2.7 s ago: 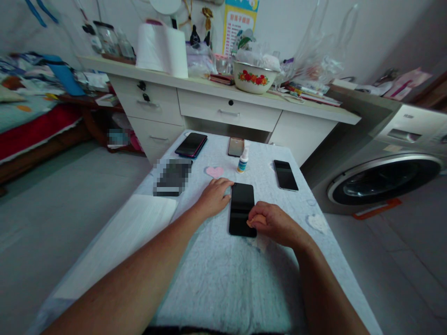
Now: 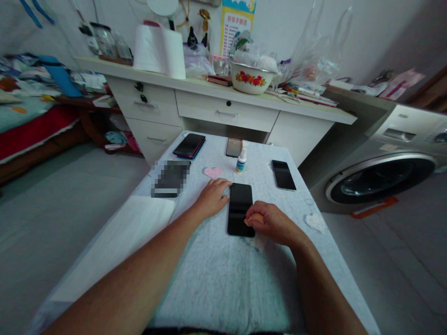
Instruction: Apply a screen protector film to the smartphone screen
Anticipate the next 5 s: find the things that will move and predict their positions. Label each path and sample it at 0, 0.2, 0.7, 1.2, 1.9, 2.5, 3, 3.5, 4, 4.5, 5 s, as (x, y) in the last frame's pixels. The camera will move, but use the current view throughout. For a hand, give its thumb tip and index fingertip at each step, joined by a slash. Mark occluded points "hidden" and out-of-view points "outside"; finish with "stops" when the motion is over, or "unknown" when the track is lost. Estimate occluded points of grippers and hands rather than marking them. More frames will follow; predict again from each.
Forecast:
small orange wiping cloth: (254, 219) (254, 219) (254, 219) (254, 219) (254, 219) (253, 217) (254, 211) (253, 204) (253, 197) (253, 203) (252, 217)
right hand: (250, 223)/(246, 222) (250, 223)/(247, 222) (250, 222)/(246, 222) (251, 222)/(247, 222) (250, 222)/(246, 221) (250, 220)/(247, 219) (251, 212)/(247, 213) (251, 204)/(248, 204) (251, 195)/(250, 195) (251, 203)/(247, 203) (250, 219)/(246, 222)

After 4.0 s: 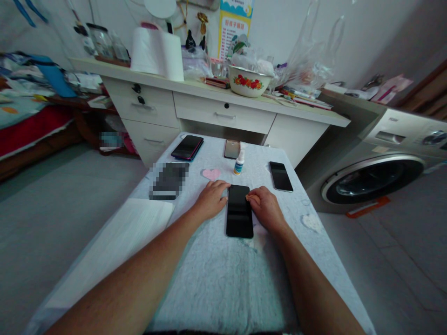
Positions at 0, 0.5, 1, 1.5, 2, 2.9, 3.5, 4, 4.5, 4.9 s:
small orange wiping cloth: (251, 198) (251, 205) (250, 219) (251, 200) (250, 188) (240, 185) (237, 185) (239, 185) (229, 184) (236, 185)
left hand: (225, 198)/(232, 188) (225, 198)/(231, 187) (225, 198)/(231, 188) (225, 198)/(231, 187) (225, 198)/(232, 187) (226, 193)/(232, 187) (228, 196)/(232, 187) (228, 196)/(232, 188) (227, 197)/(228, 179) (228, 196)/(230, 182)
right hand: (249, 197)/(248, 197) (249, 204)/(245, 205) (248, 220)/(245, 223) (250, 201)/(248, 203) (249, 188)/(247, 190) (241, 184)/(239, 186) (237, 184)/(235, 187) (239, 184)/(238, 186) (230, 183)/(228, 186) (236, 183)/(235, 186)

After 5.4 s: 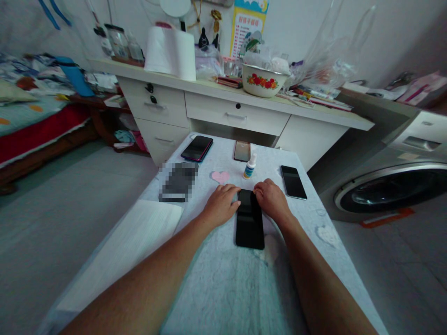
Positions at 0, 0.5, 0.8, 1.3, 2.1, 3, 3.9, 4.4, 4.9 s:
small orange wiping cloth: (257, 191) (260, 191) (260, 191) (252, 191) (244, 189) (243, 191) stops
right hand: (257, 189)/(254, 192) (261, 190)/(258, 193) (260, 190)/(258, 192) (252, 189)/(250, 192) (244, 190)/(242, 191) (243, 191)/(241, 194) (243, 193)/(240, 196) (243, 192)/(240, 194) (243, 194)/(241, 198)

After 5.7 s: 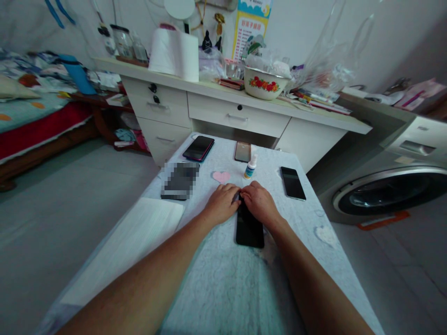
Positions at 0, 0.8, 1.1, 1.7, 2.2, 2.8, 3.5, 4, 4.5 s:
small orange wiping cloth: (244, 194) (246, 198) (244, 197) (244, 198) (243, 203) stops
right hand: (244, 193)/(242, 196) (247, 199)/(243, 202) (246, 197)/(242, 200) (246, 199)/(242, 202) (245, 202)/(242, 206) stops

